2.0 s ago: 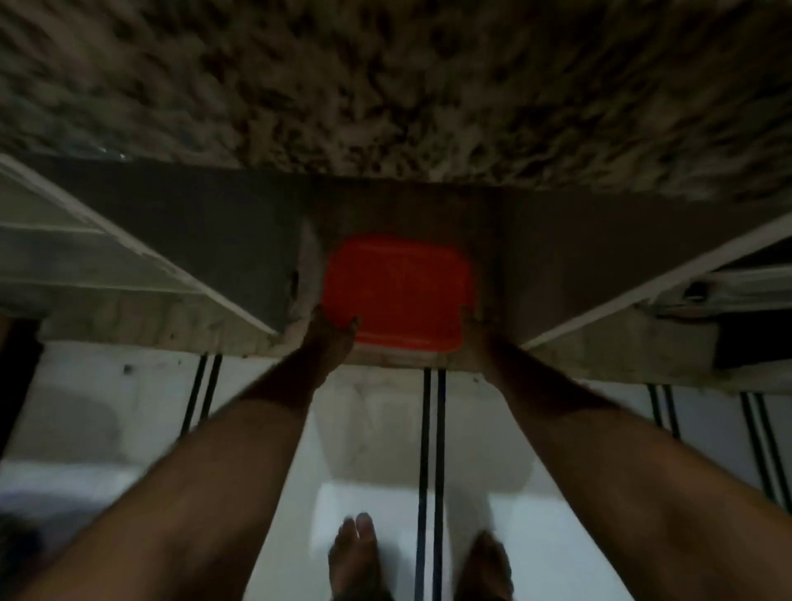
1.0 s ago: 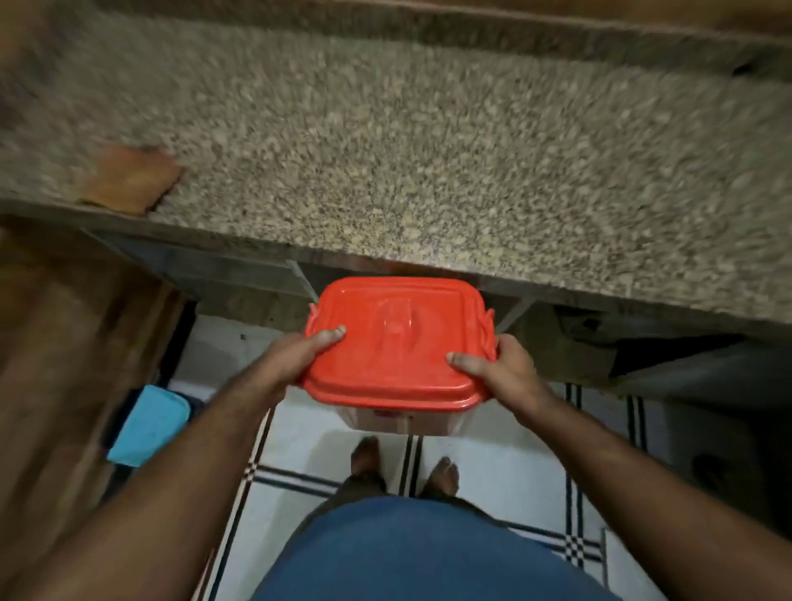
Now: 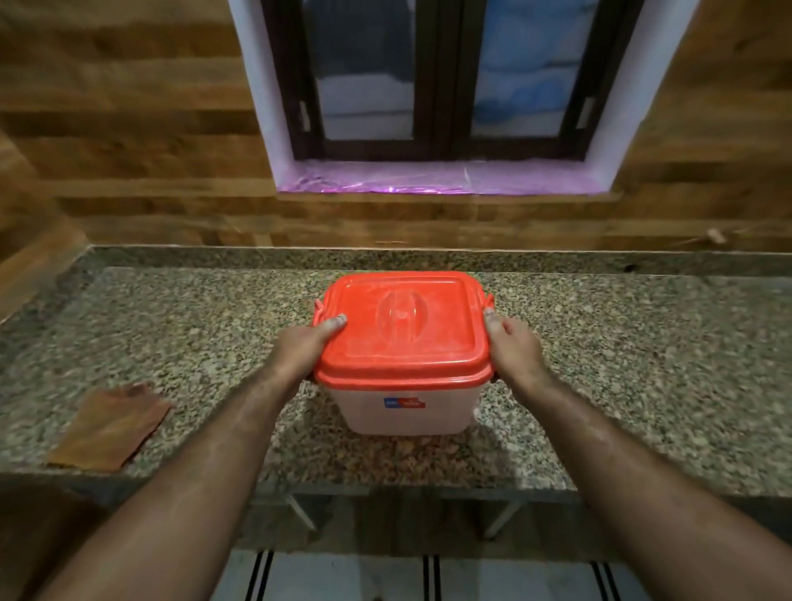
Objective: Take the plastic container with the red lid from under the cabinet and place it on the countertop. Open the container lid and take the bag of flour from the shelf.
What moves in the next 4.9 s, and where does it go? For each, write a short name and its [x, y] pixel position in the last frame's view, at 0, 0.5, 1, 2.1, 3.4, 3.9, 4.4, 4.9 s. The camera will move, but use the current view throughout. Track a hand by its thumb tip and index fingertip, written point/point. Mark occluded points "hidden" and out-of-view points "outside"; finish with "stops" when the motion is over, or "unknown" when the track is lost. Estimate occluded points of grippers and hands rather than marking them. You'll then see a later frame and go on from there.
clear plastic container: [405, 390] [401, 389] [401, 389] [401, 389] [395, 349] [402, 329] stops
red container lid: [403, 327] [404, 329] [404, 329] [460, 212] [550, 316] [544, 336] hidden hidden
left hand: [348, 316]/[336, 337] [315, 307]/[320, 345] [298, 310]/[313, 324] [404, 306]/[375, 264] [472, 385]/[439, 381] [396, 295]/[369, 311] outside outside
right hand: [490, 309]/[483, 338] [496, 314]/[490, 348] [517, 314]/[500, 333] [520, 226]/[545, 212] [529, 355]/[518, 353] [419, 215]/[423, 216] [97, 29]/[111, 31] outside

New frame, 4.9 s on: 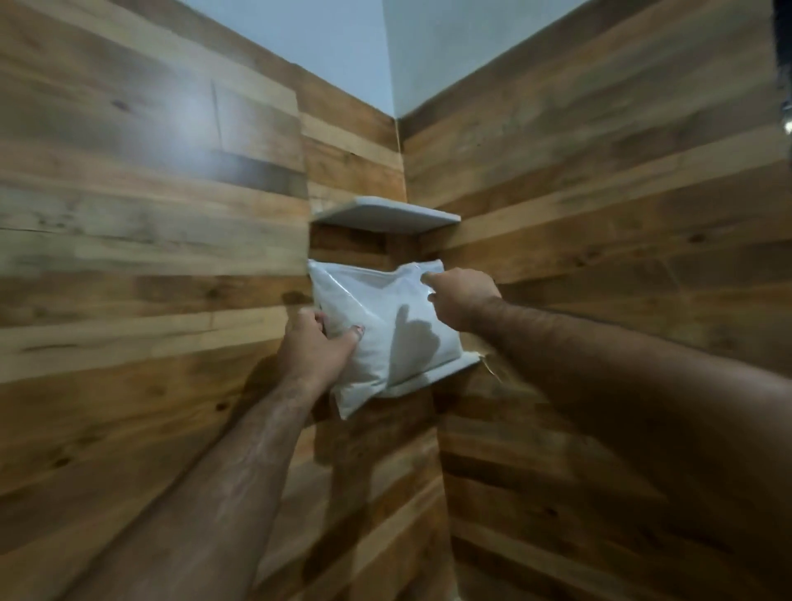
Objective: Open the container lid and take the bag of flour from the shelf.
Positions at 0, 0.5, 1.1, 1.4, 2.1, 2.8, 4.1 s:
white zippered flour bag: [386, 330] [385, 336] [484, 389] outside outside hidden outside
left hand: [361, 324]/[327, 317] [343, 288]/[332, 312] [429, 306]/[429, 353] outside unknown
right hand: [432, 292]/[428, 282] [411, 271]/[402, 275] [520, 297]/[510, 298] [701, 498]/[688, 505] outside unknown

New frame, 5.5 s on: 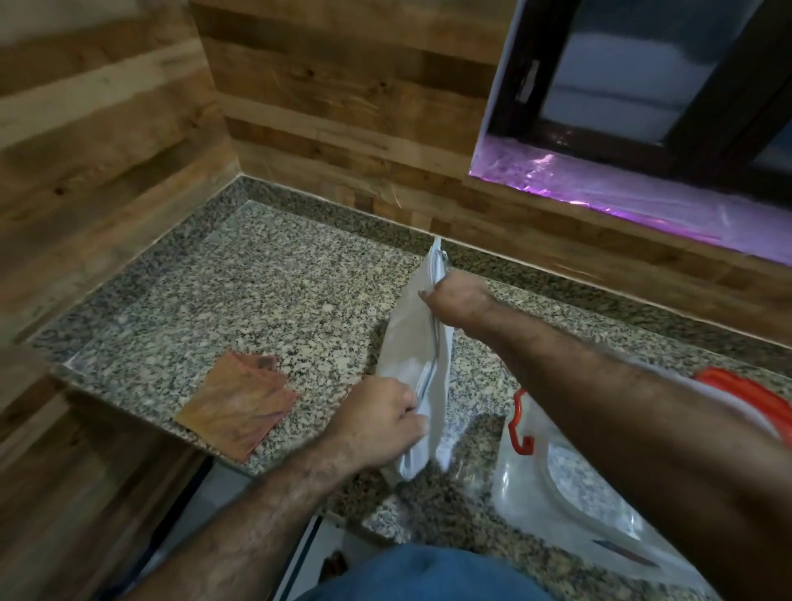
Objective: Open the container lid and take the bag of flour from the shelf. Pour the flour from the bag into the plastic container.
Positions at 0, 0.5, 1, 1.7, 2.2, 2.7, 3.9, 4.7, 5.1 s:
white zippered flour bag: [416, 357] [479, 267] [624, 301] [652, 261] [698, 313] [734, 328] [752, 367] outside [767, 385]
left hand: [420, 417]/[400, 431] [426, 254]/[415, 291] [498, 158]/[468, 198] [532, 96]/[555, 99] [650, 98]/[673, 122] [777, 108]/outside outside outside outside/[740, 265]
right hand: [418, 289]/[442, 301] [496, 133]/[521, 180] [656, 46]/[705, 114] outside outside outside outside/[770, 410] outside outside

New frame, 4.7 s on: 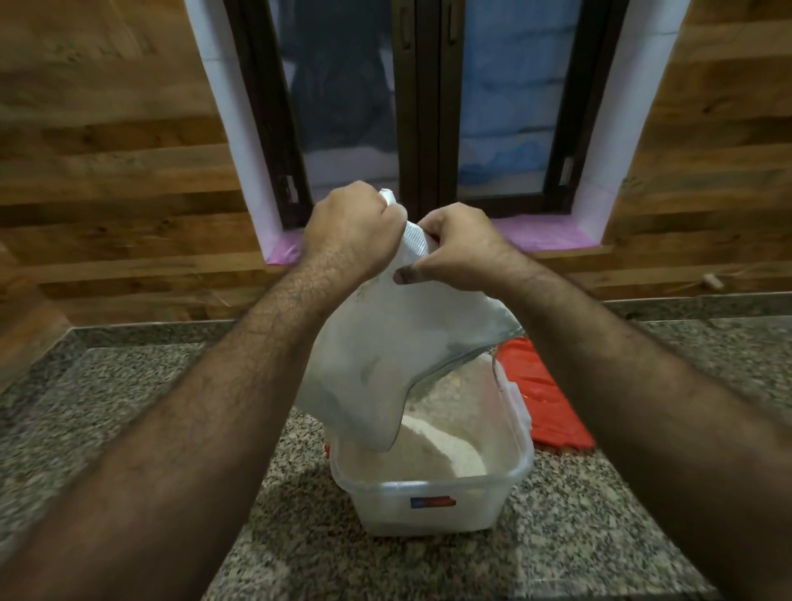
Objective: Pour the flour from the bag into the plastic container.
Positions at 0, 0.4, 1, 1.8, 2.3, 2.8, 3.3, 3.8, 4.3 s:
white zippered flour bag: [390, 335] [389, 333] [396, 346] [416, 367] [420, 384] [431, 378] [437, 380] [436, 373] [439, 364]
left hand: [386, 196]/[382, 220] [345, 245]/[318, 271] [282, 344]/[286, 367] [311, 295]/[309, 315] [331, 295]/[329, 316] [330, 262]/[304, 240] [401, 333]/[346, 253] [403, 339]/[358, 287] [412, 331]/[369, 313]
right hand: [391, 277]/[410, 258] [411, 275]/[418, 265] [437, 301]/[440, 291] [480, 340]/[485, 291] [412, 376]/[414, 329] [426, 336]/[430, 326] [424, 330]/[430, 319] [420, 324]/[426, 315] [419, 310]/[426, 301]

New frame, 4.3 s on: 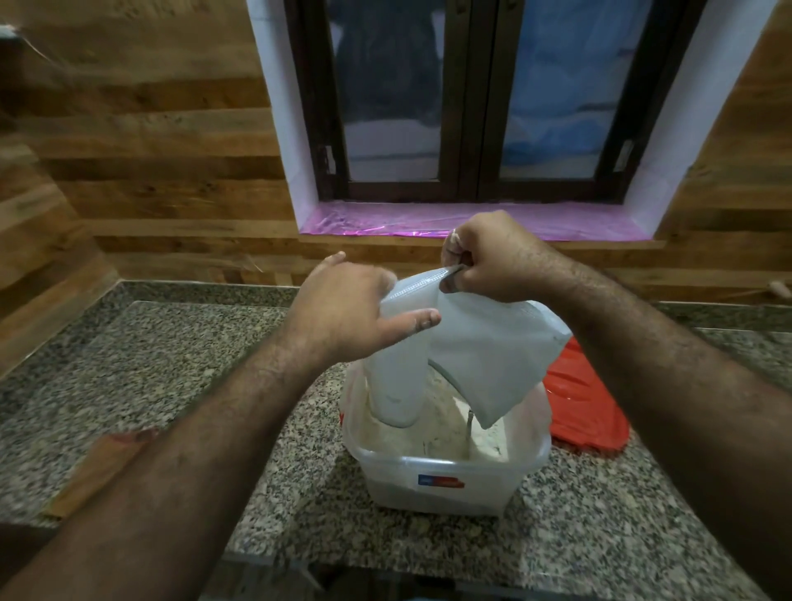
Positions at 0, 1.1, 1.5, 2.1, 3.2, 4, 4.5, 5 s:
white zippered flour bag: [460, 344] [429, 320] [397, 317] [378, 320] [363, 319] [341, 297] [291, 302] [234, 334]
left hand: [435, 307]/[393, 286] [370, 262]/[371, 258] [318, 289]/[320, 294] [334, 310]/[321, 268] [392, 223]/[387, 219] [333, 189]/[330, 195] [233, 216]/[248, 237] [179, 291]/[195, 295]
right hand: [445, 288]/[453, 279] [463, 280]/[458, 248] [439, 291]/[478, 232] [471, 272]/[434, 261] [428, 289]/[479, 270] [408, 349]/[404, 329] [370, 317]/[371, 315] [298, 311]/[297, 312]

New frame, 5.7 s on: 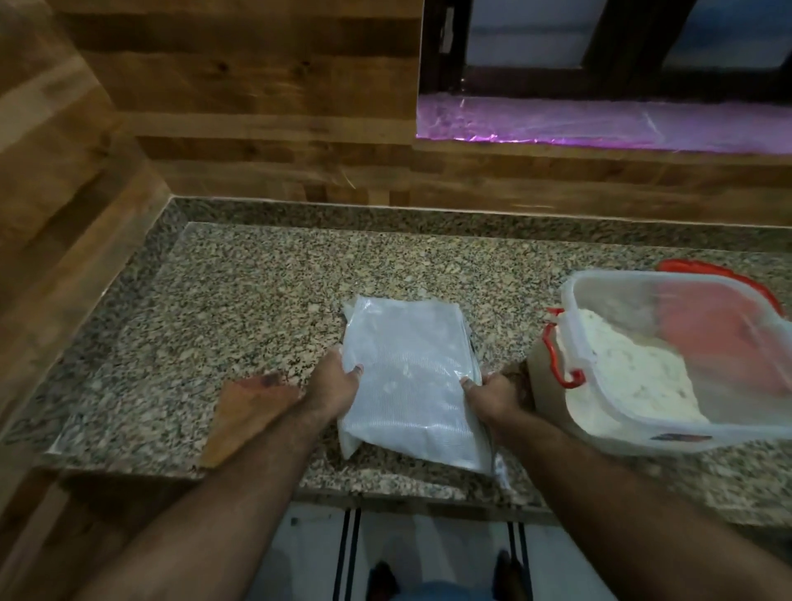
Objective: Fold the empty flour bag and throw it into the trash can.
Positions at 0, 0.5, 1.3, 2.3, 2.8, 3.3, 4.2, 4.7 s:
red container lid: [720, 316] [720, 316] [720, 316] [726, 173] [629, 255] [606, 322] [610, 339] [611, 340]
white zippered flour bag: [411, 382] [421, 387] [555, 400] stops
left hand: [360, 365]/[350, 357] [404, 331]/[393, 305] outside/[736, 387] [770, 247]/[693, 222] [652, 238]/[589, 263] [645, 298]/[595, 303] [645, 327]/[620, 335] [622, 317]/[572, 320]
right hand: [457, 378]/[472, 391] [486, 357]/[488, 357] outside/[789, 360] outside outside outside outside/[744, 347] [789, 322]/outside

